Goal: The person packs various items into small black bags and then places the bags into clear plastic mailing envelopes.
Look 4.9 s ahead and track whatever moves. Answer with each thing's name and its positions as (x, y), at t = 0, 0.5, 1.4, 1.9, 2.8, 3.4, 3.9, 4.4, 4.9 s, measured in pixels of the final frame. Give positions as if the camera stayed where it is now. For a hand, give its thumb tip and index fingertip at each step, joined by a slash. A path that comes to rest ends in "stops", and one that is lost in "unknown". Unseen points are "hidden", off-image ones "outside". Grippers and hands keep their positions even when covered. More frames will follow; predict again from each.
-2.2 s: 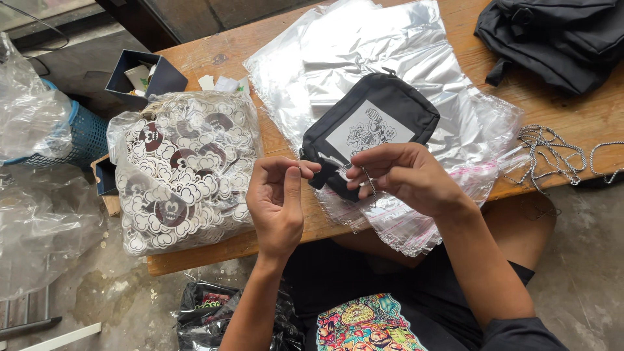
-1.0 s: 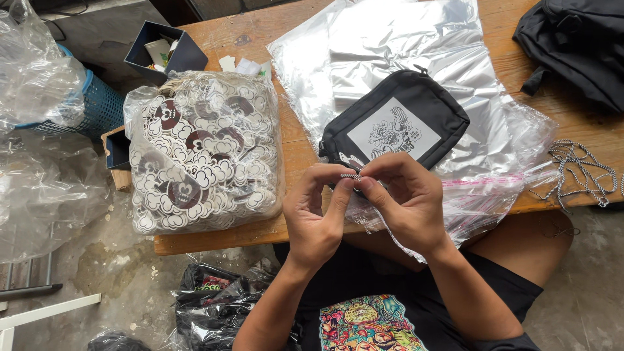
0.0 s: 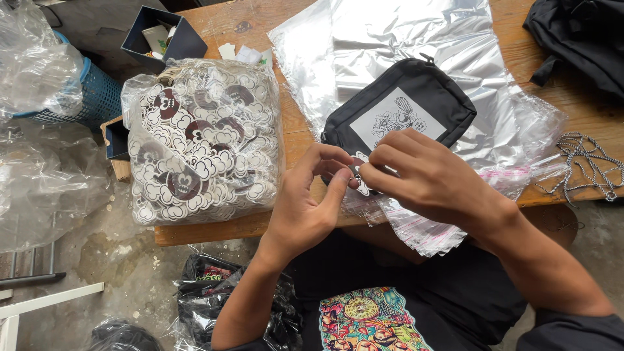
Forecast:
skull and crossbones hang tag: (361, 175) (366, 181) (366, 177) (374, 178) (369, 183) (363, 183) (369, 197) stops
short silver ball chain: (356, 175) (360, 174) (366, 182) (363, 200) (358, 203) (353, 195) stops
left hand: (349, 170)/(354, 159) (360, 180)/(366, 165) (362, 187)/(367, 189) (357, 198)/(363, 200) (355, 201)/(359, 207) (351, 200)/(355, 206) (356, 201)/(360, 201) (356, 203)/(363, 198) (349, 206)/(350, 212)
right hand: (375, 159)/(368, 173) (369, 175)/(377, 178) (374, 185)/(379, 186) (365, 205)/(373, 212) (361, 206)/(358, 202) (360, 206)/(359, 212) (361, 193)/(363, 202) (363, 196)/(361, 201) (359, 201)/(359, 202)

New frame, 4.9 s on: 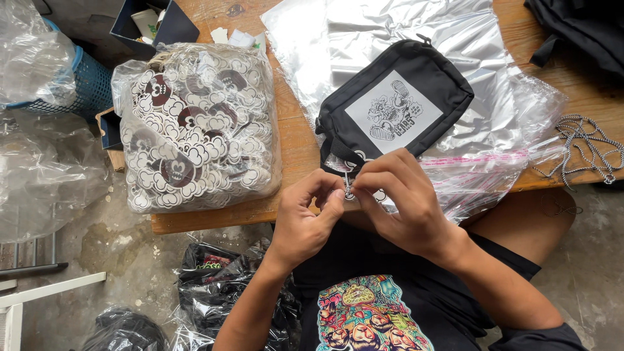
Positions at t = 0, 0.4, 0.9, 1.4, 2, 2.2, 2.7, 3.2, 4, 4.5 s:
skull and crossbones hang tag: (361, 179) (363, 180) (362, 181) (363, 183) (358, 190) (353, 190) (347, 194) (343, 194) (345, 193) (340, 196)
short silver ball chain: (348, 183) (351, 181) (353, 175) (350, 167) (348, 172) (348, 175) (335, 174) (328, 175) stops
left hand: (343, 190)/(345, 197) (347, 191)/(350, 192) (331, 188)/(334, 188) (333, 172)/(334, 170) (347, 174)/(344, 172) (344, 175)/(341, 175) (337, 190)/(333, 174) (332, 179)/(330, 178) (328, 180)/(327, 182) (319, 172)/(321, 172)
right hand: (353, 185)/(353, 186) (355, 187)/(357, 190) (368, 176)/(372, 180) (366, 184)/(380, 152) (356, 193)/(377, 174) (358, 185)/(375, 171) (347, 172)/(343, 171) (338, 171)/(337, 175) (340, 167)/(343, 173) (335, 174)/(335, 168)

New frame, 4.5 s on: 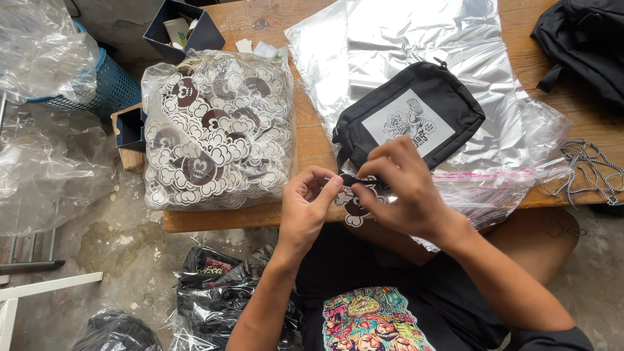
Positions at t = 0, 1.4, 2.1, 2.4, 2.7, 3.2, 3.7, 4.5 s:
skull and crossbones hang tag: (359, 203) (359, 207) (357, 212) (361, 211) (362, 211) (361, 206) (368, 193) (380, 139)
short silver ball chain: (347, 185) (344, 188) (339, 194) (344, 199) (340, 198) (343, 191) (353, 186) (344, 167)
left hand: (339, 179)/(340, 179) (345, 189)/(344, 190) (346, 195)/(344, 195) (350, 192)/(348, 194) (349, 193)/(344, 196) (337, 188)/(336, 190) (347, 193)/(346, 191) (345, 191)/(337, 195)
right hand: (356, 181)/(357, 175) (347, 185)/(347, 181) (350, 188)/(352, 195) (350, 185)/(352, 197) (344, 185)/(352, 196) (364, 202)/(388, 185) (370, 204)/(386, 198) (391, 150)/(376, 127)

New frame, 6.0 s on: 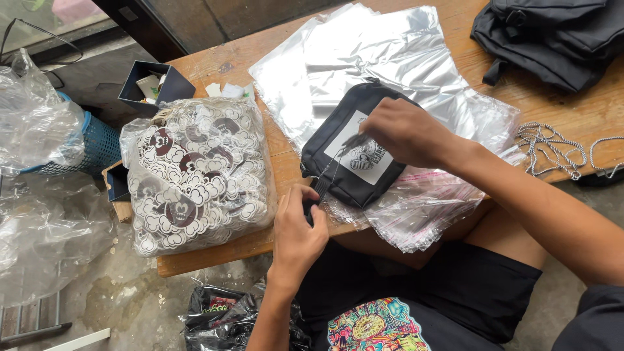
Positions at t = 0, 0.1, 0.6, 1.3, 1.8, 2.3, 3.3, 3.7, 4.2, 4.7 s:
black zip pouch with white cartoon patch: (363, 144) (361, 144) (361, 165) (361, 165) (361, 165) (361, 165) (361, 145) (362, 144) (361, 144) (371, 136)
skull and crossbones hang tag: (357, 142) (370, 142) (359, 152) (359, 152) (359, 152) (359, 152) (359, 152) (360, 147) (360, 147) (369, 137)
short silver ball chain: (331, 170) (335, 171) (331, 176) (331, 176) (331, 176) (331, 176) (331, 176) (337, 176) (346, 177) (356, 177)
small white sticker with green logo: hidden hidden hidden (130, 89) (143, 93) (112, 65) (379, 119) (386, 119) (385, 134) (398, 138)
left hand: (315, 208)/(315, 198) (312, 213)/(316, 201) (258, 179)/(254, 164) (141, 114)/(133, 102) (142, 118)/(133, 103) (112, 91)/(74, 78) (333, 140)/(310, 122) (352, 160)/(322, 124) (356, 160)/(317, 134) (386, 150)/(361, 148)
right hand: (368, 133)/(365, 133) (363, 130)/(355, 124) (284, 96)/(282, 85) (141, 74)/(146, 78) (146, 80)/(150, 81) (129, 59)/(154, 47) (400, 117)/(406, 108) (387, 130)/(397, 110) (382, 137)/(378, 134) (417, 158)/(452, 135)

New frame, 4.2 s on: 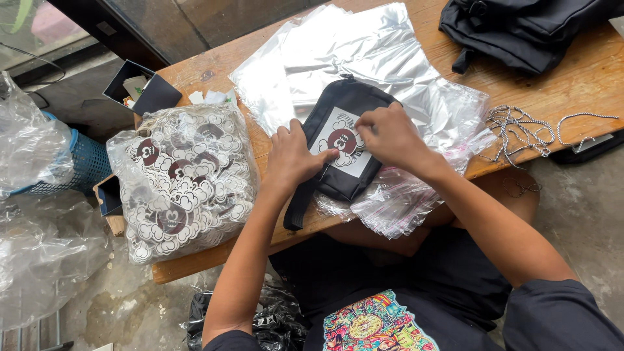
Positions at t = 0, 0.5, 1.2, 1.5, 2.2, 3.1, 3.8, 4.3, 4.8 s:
black zip pouch with white cartoon patch: (345, 139) (355, 130) (480, 194) (528, 204) (469, 214) (429, 158) (368, 97) (383, 76) (378, 79)
skull and crossbones hang tag: (342, 142) (348, 131) (475, 218) (523, 225) (470, 223) (414, 158) (360, 110) (377, 85) (369, 91)
short silver ball chain: (329, 170) (338, 170) (479, 260) (523, 271) (500, 262) (441, 187) (405, 147) (385, 125) hidden
small white sticker with green logo: (365, 127) (374, 129) (510, 197) (558, 199) (471, 194) hidden hidden hidden hidden
clear plastic mailing envelope: hidden hidden hidden (368, 113) (365, 109) (378, 104) (371, 108) (374, 107) (373, 118)
left hand: (338, 154)/(300, 132) (362, 140)/(340, 141) (480, 227)/(471, 211) (440, 244)/(431, 221) (349, 146)/(342, 152) (393, 158)/(384, 155) (381, 168)/(375, 138) (338, 185)/(335, 157) (325, 198)/(328, 193)
right hand: (361, 130)/(358, 128) (393, 146)/(426, 123) (485, 233)/(494, 209) (529, 235)/(534, 214) (486, 226)/(481, 196) (421, 160)/(433, 153) (369, 115)/(376, 123) (368, 128)/(379, 113) (374, 124)/(386, 94)

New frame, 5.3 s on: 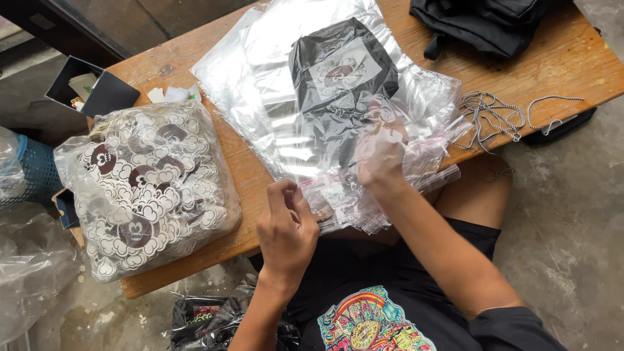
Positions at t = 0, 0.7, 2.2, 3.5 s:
black zip pouch with white cartoon patch: (343, 76) (343, 76) (359, 109) (350, 109)
skull and crossbones hang tag: (340, 72) (340, 72) (347, 121) (351, 121)
short silver ball chain: hidden (342, 141) (353, 151) hidden
clear plastic mailing envelope: (346, 117) (345, 127) (344, 111) (336, 95)
left hand: (295, 191)/(294, 188) (295, 230)/(276, 206) (282, 191)/(300, 195) (367, 191)/(357, 142)
right hand: (365, 111)/(370, 95) (431, 196)/(427, 179) (418, 162)/(404, 164) (402, 112)/(414, 120)

